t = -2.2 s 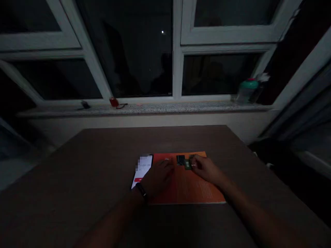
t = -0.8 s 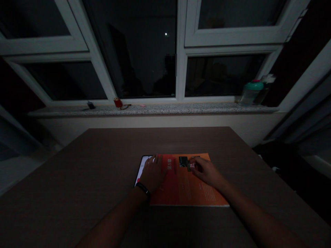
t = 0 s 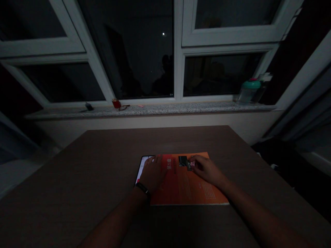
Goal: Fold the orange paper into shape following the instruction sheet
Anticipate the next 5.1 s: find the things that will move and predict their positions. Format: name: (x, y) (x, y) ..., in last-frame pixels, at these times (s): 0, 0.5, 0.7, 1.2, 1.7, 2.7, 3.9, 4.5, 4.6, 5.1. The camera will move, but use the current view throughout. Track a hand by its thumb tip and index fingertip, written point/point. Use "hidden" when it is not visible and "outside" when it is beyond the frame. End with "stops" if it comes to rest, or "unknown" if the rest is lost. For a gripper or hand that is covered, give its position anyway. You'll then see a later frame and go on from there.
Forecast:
orange cover sheet with printed white reverse: (187, 178) (187, 178) (187, 178) (188, 179) (188, 180) (189, 181) (187, 181) (188, 182) (187, 182) (189, 186)
left hand: (165, 168)/(162, 157) (163, 168)/(164, 152) (162, 165)/(162, 147) (169, 168)/(174, 161) (175, 177)/(181, 174) (175, 179)/(183, 165) (174, 173)/(179, 164) (171, 174)/(178, 167) stops
right hand: (194, 167)/(191, 164) (194, 166)/(191, 164) (195, 167)/(192, 166) (194, 167)/(192, 168) (192, 169)/(188, 168) (191, 177)/(191, 179) (183, 186)/(178, 161) (186, 189)/(179, 163) (188, 190)/(180, 163) (196, 193)/(184, 163)

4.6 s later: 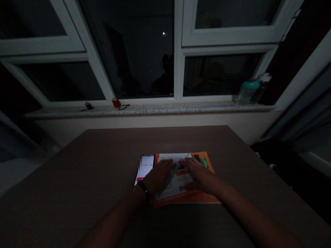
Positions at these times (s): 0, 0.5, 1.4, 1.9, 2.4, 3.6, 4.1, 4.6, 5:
orange cover sheet with printed white reverse: (186, 181) (188, 185) (188, 185) (189, 186) (191, 188) (200, 191) (200, 190) (203, 191) (208, 193)
left hand: (169, 174)/(177, 166) (169, 173)/(177, 166) (179, 183)/(180, 168) (174, 177)/(180, 167) (175, 177)/(180, 168) (188, 188)/(188, 170) (187, 188)/(187, 169) (185, 181)/(187, 170) (183, 181)/(187, 170)
right hand: (187, 189)/(179, 162) (195, 192)/(183, 163) (182, 167)/(180, 155) (182, 170)/(180, 157) (187, 175)/(183, 159) (189, 173)/(183, 159) (187, 166)/(181, 156) (188, 169)/(184, 157) (196, 174)/(190, 159)

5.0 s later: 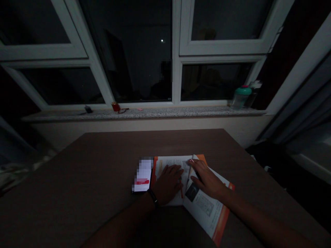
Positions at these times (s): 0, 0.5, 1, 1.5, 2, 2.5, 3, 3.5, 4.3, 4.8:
orange cover sheet with printed white reverse: (206, 195) (211, 196) (212, 194) (213, 195) (220, 199) (224, 201) (229, 203) (232, 201) (235, 198) (243, 200)
left hand: (181, 184)/(186, 173) (186, 183)/(187, 172) (197, 186)/(195, 171) (198, 184)/(195, 172) (192, 181)/(195, 171) (192, 182)/(194, 171) (192, 182)/(194, 170) (205, 186)/(201, 169) (210, 187)/(205, 171) (207, 187)/(204, 171)
right hand: (194, 177)/(188, 162) (198, 179)/(193, 164) (193, 171)/(189, 157) (192, 166)/(190, 155) (198, 171)/(195, 158) (202, 175)/(199, 160) (209, 181)/(205, 164) (211, 183)/(206, 165) (205, 168)/(204, 157) (211, 173)/(210, 160)

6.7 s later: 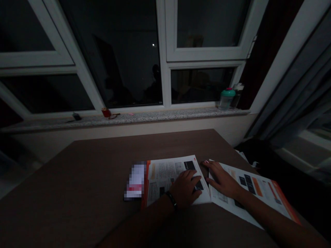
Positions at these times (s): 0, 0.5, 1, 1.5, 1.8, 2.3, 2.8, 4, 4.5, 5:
orange cover sheet with printed white reverse: (245, 193) (248, 192) (249, 191) (243, 187) (245, 187) (241, 181) (211, 175) (201, 176) (196, 170) (196, 170)
left hand: (201, 194)/(202, 178) (201, 193)/(202, 178) (202, 194)/(204, 180) (201, 192)/(202, 181) (192, 189)/(195, 179) (174, 188)/(178, 179) (173, 186)/(177, 178) (168, 185)/(176, 186) (171, 189)/(177, 186) (169, 188)/(177, 187)
right hand: (208, 179)/(204, 163) (211, 180)/(205, 164) (212, 180)/(206, 164) (207, 173)/(203, 160) (207, 169)/(206, 157) (208, 168)/(207, 162) (185, 162)/(184, 160) (181, 173)/(176, 163) (178, 174)/(173, 164) (178, 175)/(173, 164)

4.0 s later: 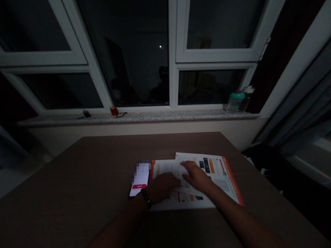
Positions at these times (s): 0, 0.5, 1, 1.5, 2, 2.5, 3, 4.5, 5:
orange cover sheet with printed white reverse: (207, 179) (202, 173) (202, 173) (200, 172) (190, 172) (189, 170) (193, 167) stops
left hand: (173, 186)/(181, 187) (176, 190)/(182, 187) (174, 189)/(182, 188) (174, 195)/(181, 184) (180, 195)/(182, 189) (177, 195)/(182, 195) (179, 196)/(181, 196) (173, 183)/(183, 185) (180, 196)/(181, 194)
right hand: (186, 175)/(181, 164) (183, 176)/(178, 165) (183, 176)/(178, 165) (185, 174)/(180, 164) (183, 182)/(177, 171) (186, 176)/(180, 167) (187, 172)/(182, 163) (182, 186)/(176, 170) (183, 179)/(177, 170)

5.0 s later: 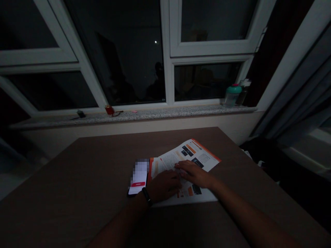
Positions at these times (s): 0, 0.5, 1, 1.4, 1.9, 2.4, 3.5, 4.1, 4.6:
orange cover sheet with printed white reverse: (189, 163) (187, 164) (187, 165) (183, 164) (176, 179) (179, 189) (178, 201) (183, 199) (183, 200)
left hand: (179, 191)/(180, 190) (182, 193)/(179, 191) (180, 189)/(181, 185) (177, 186)/(181, 179) (172, 179)/(176, 173) (172, 180)/(175, 174) (172, 178)/(174, 174) (174, 181)/(177, 176) (174, 181)/(177, 175)
right hand: (181, 175)/(175, 167) (180, 177)/(174, 167) (181, 175)/(174, 167) (185, 167)/(182, 160) (186, 181)/(178, 170) (186, 173)/(181, 164) (189, 168)/(185, 161) (190, 164)/(186, 156) (192, 165)/(186, 158)

